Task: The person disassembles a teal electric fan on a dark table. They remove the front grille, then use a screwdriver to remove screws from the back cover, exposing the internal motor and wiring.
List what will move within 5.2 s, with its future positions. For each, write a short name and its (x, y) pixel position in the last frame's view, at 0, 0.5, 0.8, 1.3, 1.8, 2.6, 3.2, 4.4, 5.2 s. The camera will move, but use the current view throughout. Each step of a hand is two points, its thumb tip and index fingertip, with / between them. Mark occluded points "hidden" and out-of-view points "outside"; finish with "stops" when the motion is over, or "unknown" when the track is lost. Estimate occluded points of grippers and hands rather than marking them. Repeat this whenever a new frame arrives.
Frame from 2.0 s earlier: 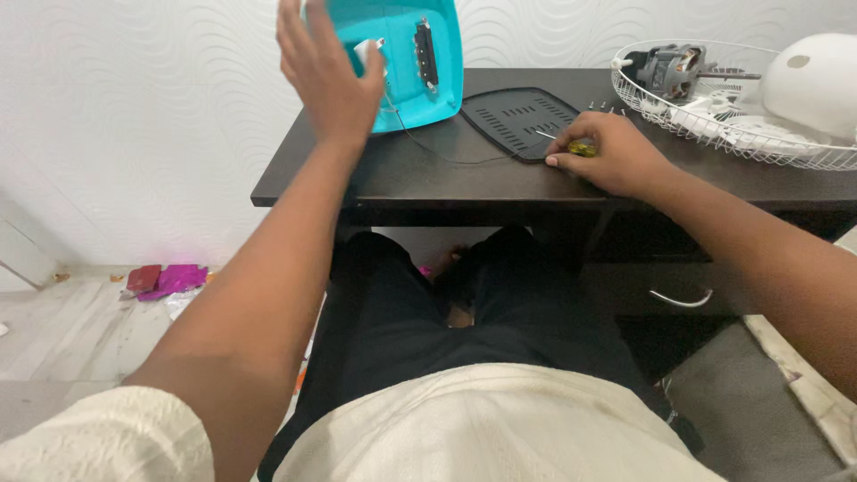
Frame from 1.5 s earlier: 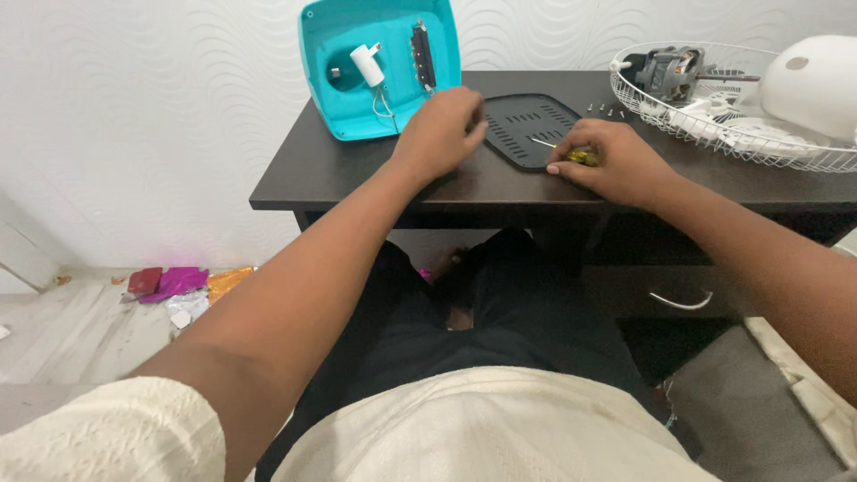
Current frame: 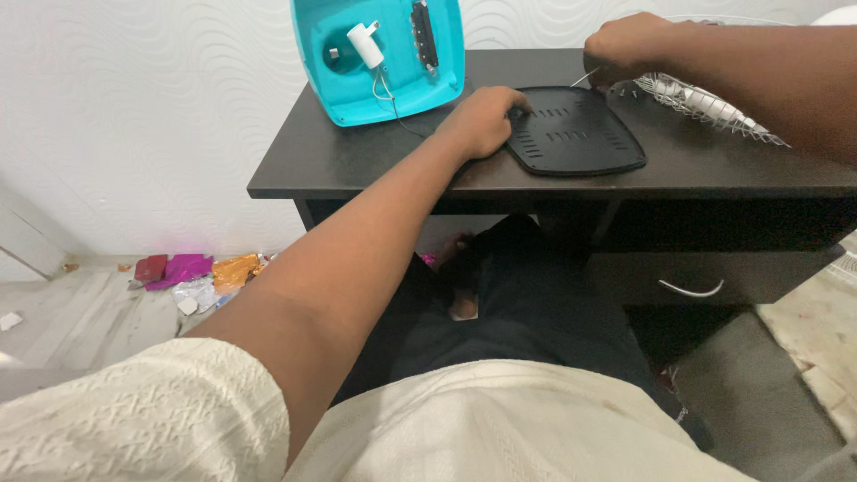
yellow-handled screwdriver: (593, 72) (539, 70) (569, 33) (608, 78) (572, 58) (648, 50) (625, 71) (586, 49) (725, 79)
small silver screw: hidden hidden hidden hidden (566, 85) (552, 98) stops
small silver screw: hidden hidden hidden hidden hidden hidden hidden (583, 78) (551, 92)
left hand: (498, 118)/(526, 109) (505, 119)/(521, 110) (504, 117)/(522, 109) (504, 118)/(520, 110) (504, 116)/(522, 109) (499, 116)/(522, 108) (498, 116)/(518, 108) (500, 116)/(520, 108) (515, 98)/(525, 88)
right hand: (603, 87)/(598, 81) (542, 102)/(541, 92) (563, 62)/(559, 54) (632, 92)/(619, 92) (569, 86)/(566, 79) (645, 91)/(637, 69) (639, 89)/(625, 75) (588, 83)/(585, 69) (697, 115)/(728, 78)

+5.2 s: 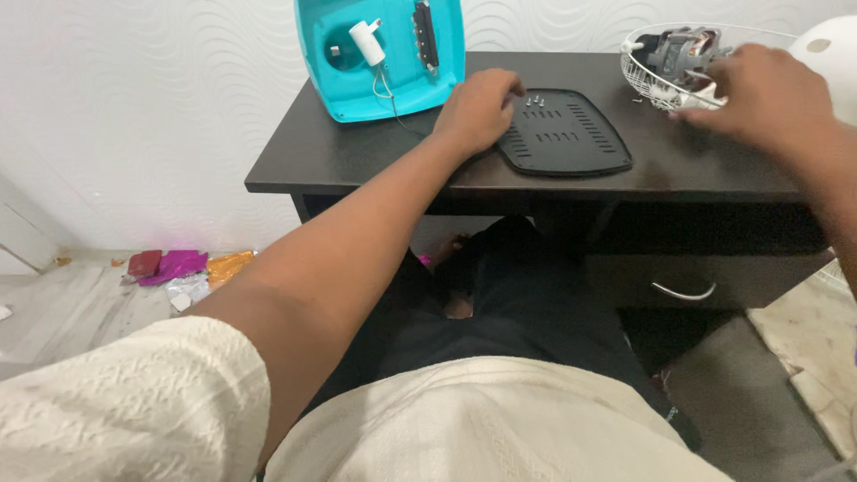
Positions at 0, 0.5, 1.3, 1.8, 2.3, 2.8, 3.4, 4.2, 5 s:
teal fan base housing: (380, 46) (380, 46) (380, 46) (380, 46) (380, 46) (380, 46) (380, 46) (415, 48) (444, 39)
black vented cover plate: (561, 131) (562, 134) (562, 134) (562, 134) (562, 134) (556, 135) (555, 107) (565, 97) (583, 99)
yellow-handled screwdriver: (712, 86) (776, 105) (778, 107) (773, 109) (679, 104) (612, 142) (599, 124) (606, 99) (509, 126)
small silver screw: hidden hidden hidden (608, 45) (560, 78) (520, 106) (543, 80) stops
left hand: (508, 101)/(517, 91) (622, 113)/(626, 90) (621, 108)/(628, 86) (606, 44)/(598, 36) (503, 101)/(516, 78) (510, 105)/(521, 79) (442, 56)/(440, 16) (332, 19)/(331, 7) (443, 63)/(417, 49)
right hand: (685, 120)/(715, 84) (748, 116)/(769, 112) (746, 117)/(769, 113) (746, 118)/(766, 113) (644, 114)/(656, 94) (574, 185)/(569, 156) (572, 148)/(576, 124) (583, 116)/(586, 89) (475, 132)/(488, 100)

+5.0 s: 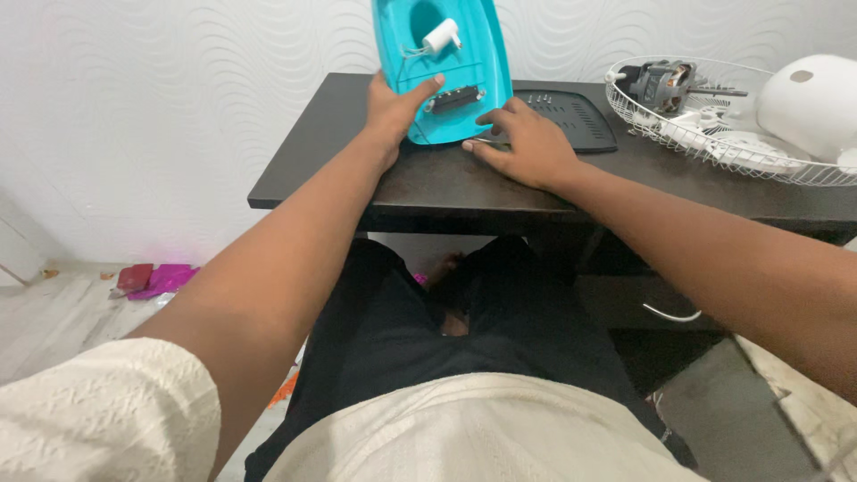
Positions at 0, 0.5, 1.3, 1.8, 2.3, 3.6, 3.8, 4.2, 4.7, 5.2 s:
yellow-handled screwdriver: (501, 143) (518, 103) (525, 109) (530, 106) (538, 101) (509, 95) (508, 92) (510, 94) (514, 97) (506, 98)
left hand: (439, 83)/(416, 69) (443, 102)/(422, 85) (444, 107)/(419, 80) (443, 109)/(418, 83) (448, 104)/(423, 76) (449, 109)/(434, 93) stops
right hand: (467, 148)/(481, 119) (518, 119)/(507, 87) (511, 105)/(519, 100) (518, 104)/(520, 102) (524, 99)/(526, 97) (515, 105)/(508, 91) (518, 96)/(502, 87) (509, 89)/(521, 86) (518, 110)/(510, 98) (507, 99)/(511, 87)

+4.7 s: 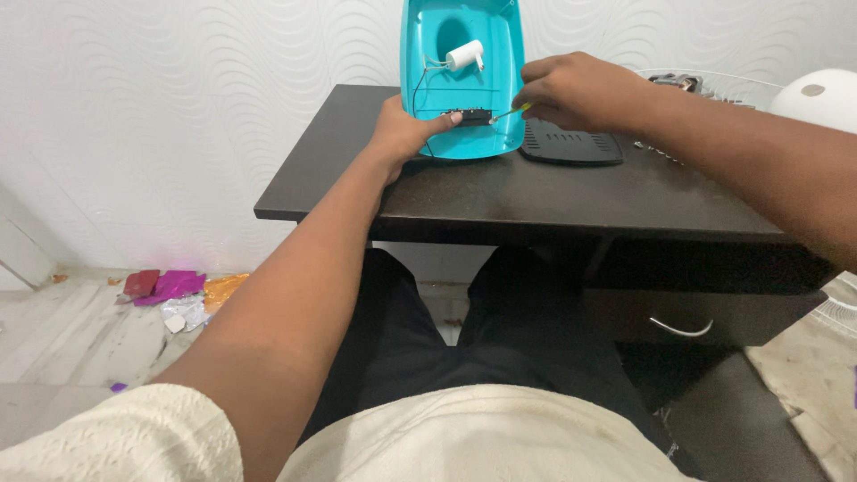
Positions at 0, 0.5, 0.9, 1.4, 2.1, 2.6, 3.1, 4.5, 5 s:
right hand: (527, 120)/(520, 108) (517, 109)/(520, 97) (517, 114)/(523, 93) (519, 116)/(515, 100) (516, 100)/(534, 88) (513, 103)/(533, 95) (518, 110)/(539, 110) (519, 115)/(524, 104) (523, 118)/(524, 104)

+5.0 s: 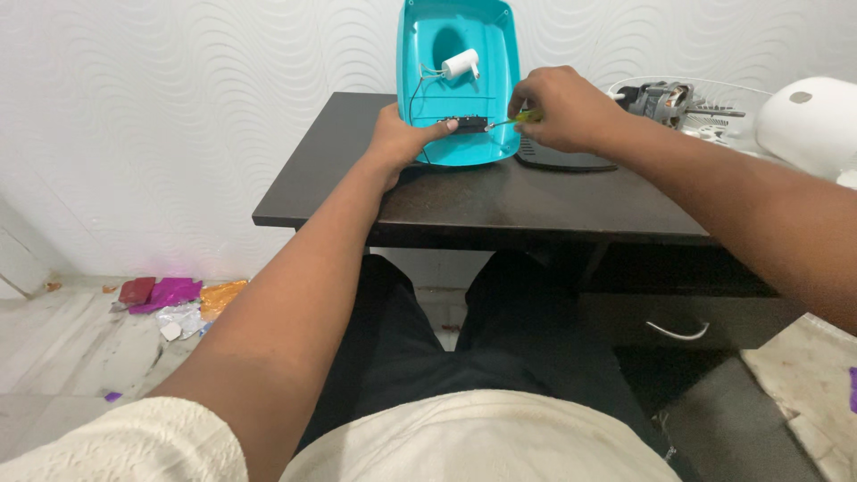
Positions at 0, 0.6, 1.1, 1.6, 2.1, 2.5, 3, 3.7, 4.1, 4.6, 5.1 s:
yellow-handled screwdriver: (522, 118) (528, 117) (507, 120) (502, 131) (511, 129) (505, 130) (503, 145) (586, 130) (584, 133) (541, 109) (477, 117)
small silver switch screw: (489, 127) (490, 128) (489, 127) hidden hidden hidden (495, 126) (567, 149) (566, 154) hidden hidden
left hand: (454, 128)/(437, 113) (453, 129)/(437, 116) (454, 129)/(436, 117) (456, 131)/(439, 117) (455, 132)/(437, 118) (456, 131)/(437, 118) (457, 130)/(439, 117) (456, 132)/(437, 119) (449, 127)/(430, 115) (418, 108)/(424, 111) (425, 126)/(428, 108)
right hand: (516, 128)/(517, 113) (527, 128)/(532, 116) (490, 131)/(505, 125) (500, 144)/(504, 131) (498, 139)/(508, 125) (495, 136)/(504, 127) (515, 135)/(498, 124) (571, 150)/(573, 140) (572, 151)/(576, 135) (553, 122)/(553, 110) (475, 116)/(475, 114)

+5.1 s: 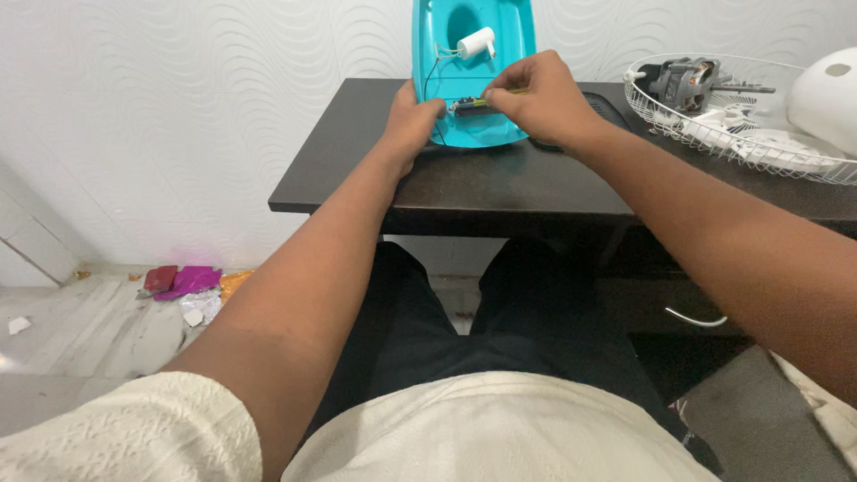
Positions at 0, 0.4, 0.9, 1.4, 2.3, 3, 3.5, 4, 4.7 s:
yellow-handled screwdriver: (493, 98) (491, 103) (473, 97) (463, 104) (456, 105) (467, 95) (468, 96) (461, 103) (473, 93)
right hand: (491, 97)/(491, 95) (489, 99)/(489, 99) (470, 103)/(483, 91) (467, 114)/(466, 105) (466, 112)/(472, 99) (474, 107)/(472, 91) (471, 106)/(477, 89) (462, 113)/(476, 97) (463, 105)/(483, 89)

